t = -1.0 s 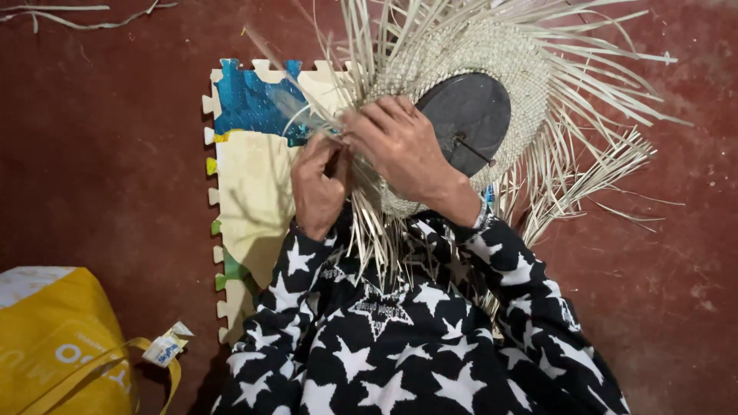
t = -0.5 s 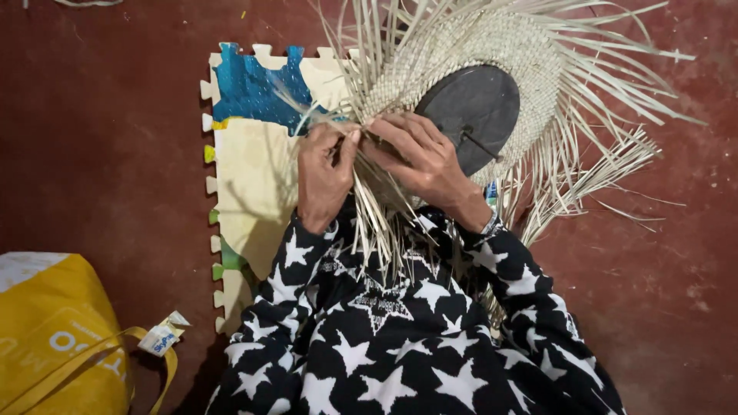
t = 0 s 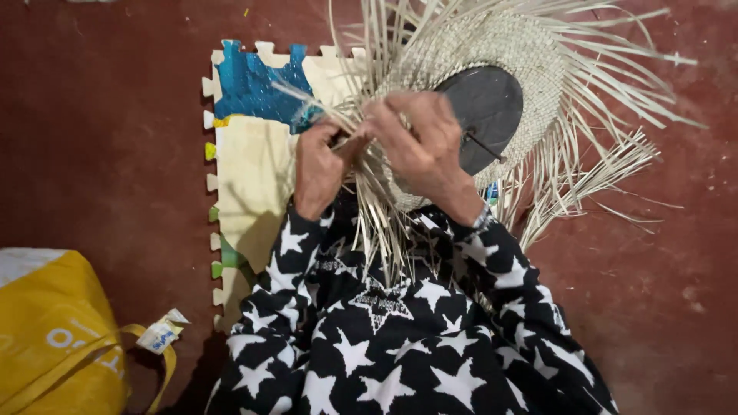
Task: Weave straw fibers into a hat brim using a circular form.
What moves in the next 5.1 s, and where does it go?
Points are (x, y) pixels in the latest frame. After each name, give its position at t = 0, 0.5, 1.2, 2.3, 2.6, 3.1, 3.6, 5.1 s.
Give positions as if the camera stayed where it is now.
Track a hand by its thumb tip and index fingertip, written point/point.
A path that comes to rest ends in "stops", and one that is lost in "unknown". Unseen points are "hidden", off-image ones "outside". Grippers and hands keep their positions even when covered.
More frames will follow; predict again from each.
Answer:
left hand: (377, 135)/(365, 149) (367, 124)/(355, 151) (368, 140)/(369, 137) (364, 132)/(361, 136) (361, 128)/(356, 147) (351, 136)/(355, 138) (362, 137)/(339, 120) (359, 117)/(354, 119)
right hand: (367, 116)/(371, 107) (381, 112)/(390, 115) (376, 121)/(387, 121) (400, 130)/(399, 127) (489, 67)/(492, 75) (380, 116)/(376, 103) (375, 120)/(376, 106) (385, 165)/(382, 152)

